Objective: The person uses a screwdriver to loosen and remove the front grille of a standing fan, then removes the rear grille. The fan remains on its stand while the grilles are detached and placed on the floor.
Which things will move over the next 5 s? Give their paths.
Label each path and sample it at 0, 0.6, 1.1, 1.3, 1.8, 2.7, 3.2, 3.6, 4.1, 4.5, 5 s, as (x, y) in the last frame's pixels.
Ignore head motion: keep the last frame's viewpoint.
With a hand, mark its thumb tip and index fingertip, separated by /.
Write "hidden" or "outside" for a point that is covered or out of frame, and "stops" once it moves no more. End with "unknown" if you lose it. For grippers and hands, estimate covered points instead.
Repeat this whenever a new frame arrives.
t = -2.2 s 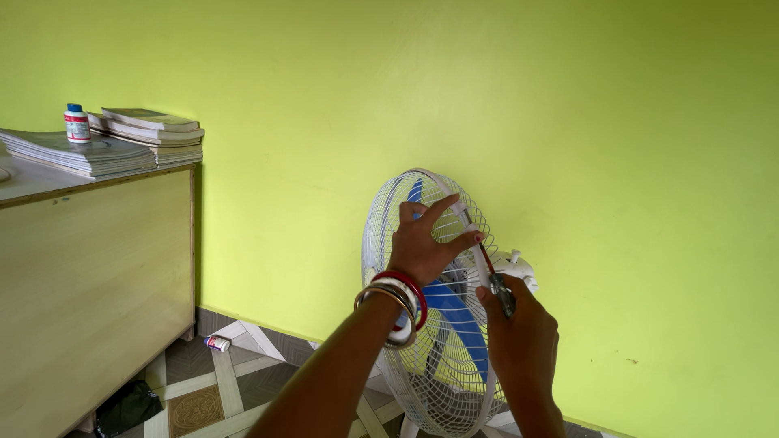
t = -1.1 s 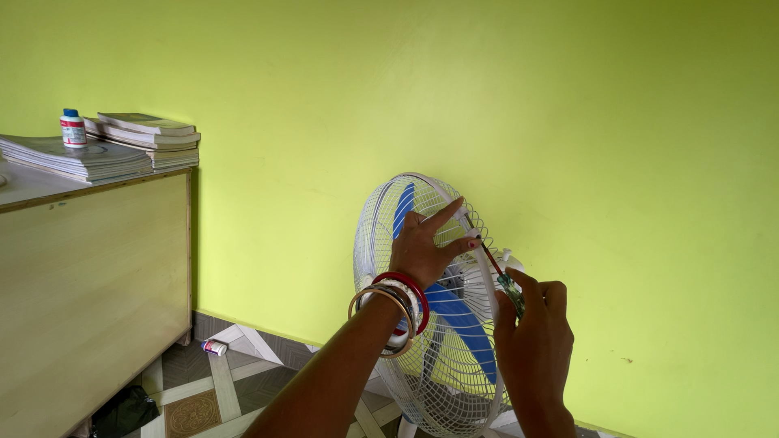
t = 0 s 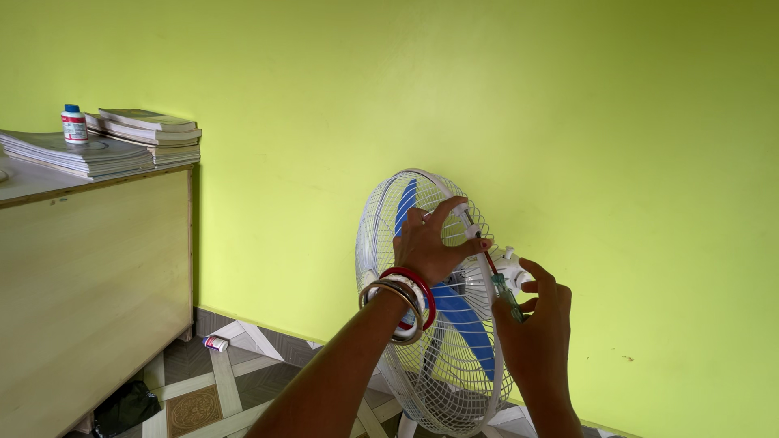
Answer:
left hand: (491, 247)/(460, 201) (487, 246)/(461, 201) (488, 242)/(461, 198) (486, 243)/(460, 204) (488, 242)/(462, 201) (458, 211)/(457, 201) (455, 210)/(454, 200) (454, 209)/(453, 199) (455, 208)/(453, 199) (458, 209)/(457, 201) (467, 216)/(458, 199)
right hand: (500, 304)/(524, 263) (515, 312)/(518, 297) (513, 300)/(520, 288) (513, 305)/(516, 289) (506, 303)/(513, 284) (507, 302)/(508, 283) (489, 296)/(497, 278) (495, 300)/(498, 276) (490, 295)/(500, 283) (486, 296)/(500, 297) (496, 295)/(503, 282)

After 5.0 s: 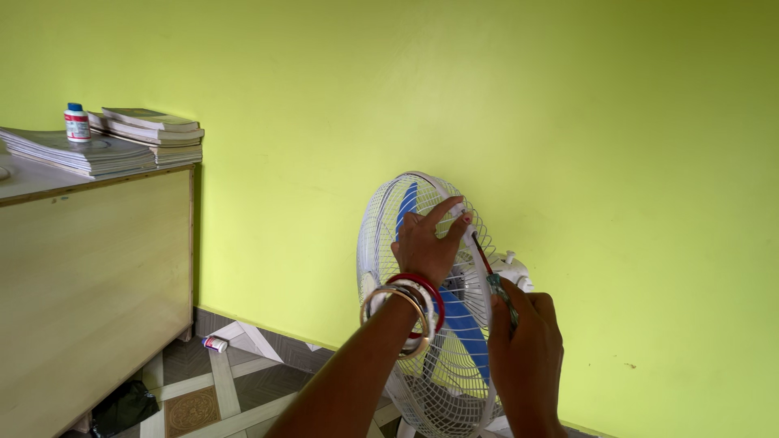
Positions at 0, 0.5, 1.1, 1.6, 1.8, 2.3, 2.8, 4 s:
left hand: (469, 220)/(460, 203) (464, 233)/(456, 192) (470, 243)/(470, 226) (462, 233)/(459, 218) (459, 236)/(462, 212) (468, 245)/(472, 206) (462, 251)/(475, 217) (469, 251)/(482, 219)

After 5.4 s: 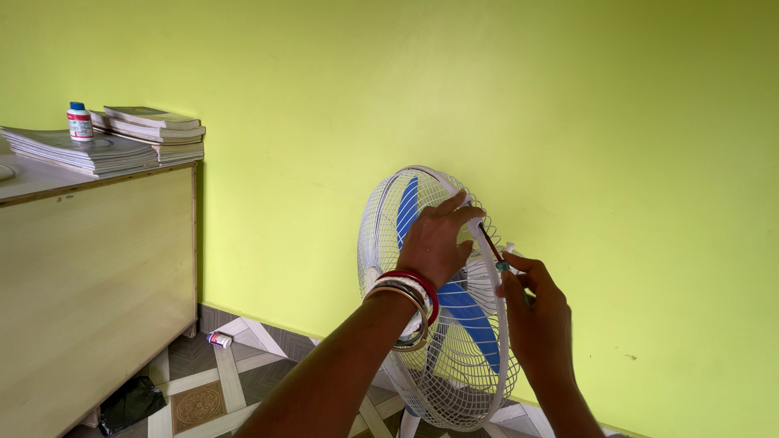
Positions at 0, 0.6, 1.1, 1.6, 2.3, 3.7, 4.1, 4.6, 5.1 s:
green-handled screwdriver: (502, 264) (504, 269) (495, 257) (500, 266) (504, 257) (528, 288) (535, 291) (533, 289) (528, 274)
left hand: (466, 247)/(480, 213) (470, 249)/(482, 218) (470, 247)/(486, 216) (471, 246)/(488, 218) (471, 241)/(488, 219) (469, 239)/(492, 203) (472, 245)/(485, 208) (475, 245)/(491, 210) (471, 243)/(494, 217)
right hand: (508, 278)/(508, 260) (508, 290)/(508, 262) (501, 286)/(497, 261) (501, 275)/(505, 273) (517, 287)/(512, 270) (515, 301)/(517, 291) (516, 304)/(518, 294) (516, 296)/(525, 290) (526, 282)/(529, 266)

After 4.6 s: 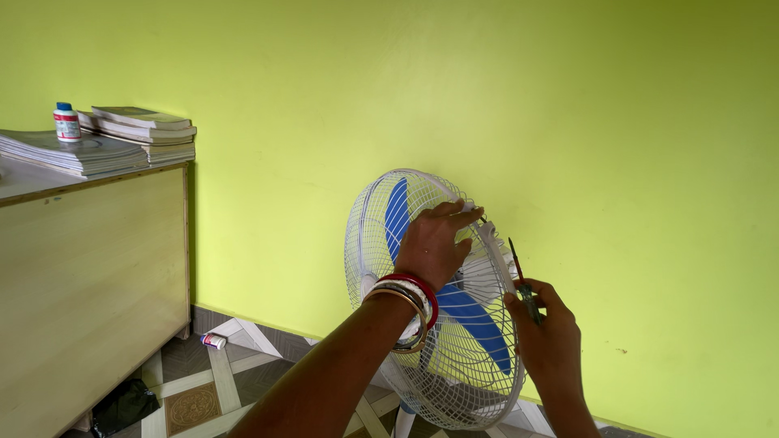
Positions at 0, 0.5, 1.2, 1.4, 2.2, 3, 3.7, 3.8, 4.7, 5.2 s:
green-handled screwdriver: (523, 286) (519, 271) (514, 267) (517, 269) (538, 273) (549, 285) (694, 256) (725, 258) outside outside
white wire front grille: (414, 299) (413, 297) (411, 298) (405, 301) (371, 346) (393, 373) (482, 367) (494, 371) outside outside
standing fan with blue blades: (450, 290) (448, 287) (448, 287) (449, 287) (444, 283) (438, 277) stops
left hand: (466, 244)/(481, 209) (462, 241)/(484, 215) (460, 246)/(483, 203) (449, 250)/(469, 229) (423, 237)/(418, 234) (445, 252)/(426, 239) (308, 295)/(327, 344) (313, 293)/(336, 340) (396, 306)/(424, 352) (486, 378)/(509, 414)
right hand: (507, 294)/(516, 287) (516, 280)/(519, 264) (504, 273)/(511, 263) (506, 273)/(513, 263) (521, 275)/(538, 259) (528, 285)/(528, 293) (654, 256)/(657, 259) (677, 255)/(680, 258) outside outside

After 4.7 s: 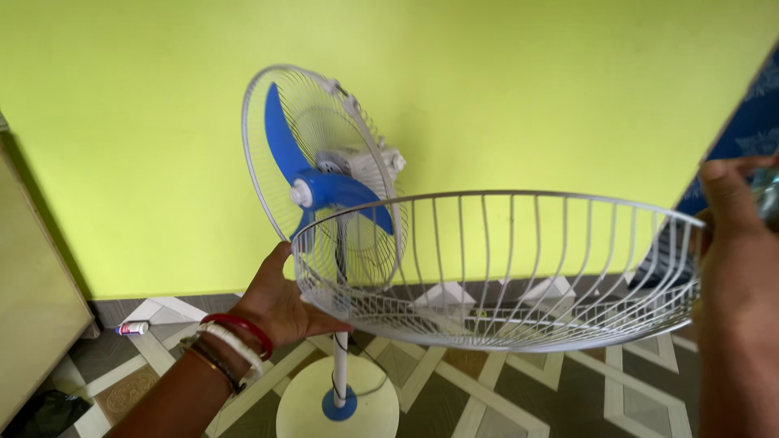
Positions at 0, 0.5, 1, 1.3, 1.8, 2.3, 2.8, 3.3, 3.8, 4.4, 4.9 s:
green-handled screwdriver: (766, 189) outside outside outside outside outside outside outside outside (492, 324) (417, 235)
white wire front grille: (497, 286) (598, 377) outside outside outside outside outside outside outside outside hidden
left hand: (292, 232)/(338, 269) (395, 270)/(426, 296) (452, 318)/(464, 321) (460, 339)/(476, 329) (510, 417)/(519, 372) outside/(510, 425) outside/(504, 421) outside/(518, 420) (495, 405)/(500, 359) (358, 262)/(356, 214) (328, 223)/(326, 166)
right hand: (718, 166)/(710, 181) outside outside outside outside outside outside outside outside (494, 359)/(495, 312) (419, 264)/(416, 209)

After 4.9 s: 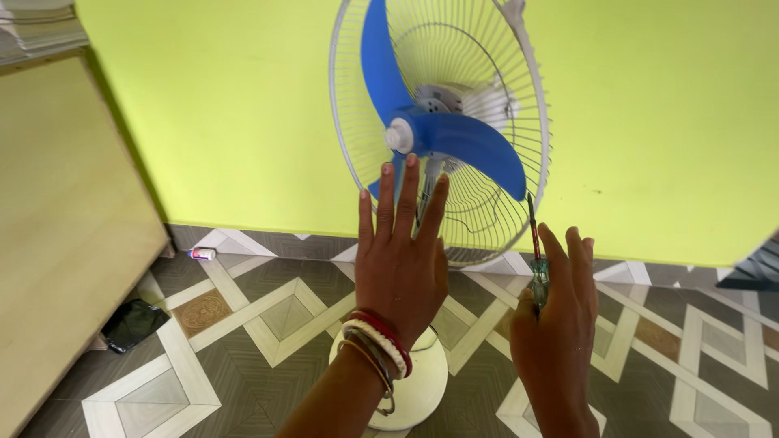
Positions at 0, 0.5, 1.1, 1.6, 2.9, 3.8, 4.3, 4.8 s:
green-handled screwdriver: (538, 263) (490, 187) (454, 134) (500, 119) (517, 135) (473, 107) (462, 114) (456, 118)
standing fan with blue blades: (432, 129) (432, 129) (432, 129) (432, 129) (400, 146) stops
left hand: (433, 243)/(442, 176) (419, 196)/(417, 125) (416, 186)/(403, 126) (424, 179)/(407, 133) (454, 92)/(428, 76) (432, 90)/(429, 77) (434, 93)/(431, 77) (431, 85)/(428, 72)
right hand: (536, 297)/(542, 232) (500, 217)/(497, 152) (468, 153)/(477, 94) (503, 153)/(505, 97) (506, 169)/(510, 143) (475, 118)/(468, 91) (469, 133)/(462, 101) (472, 127)/(454, 111)

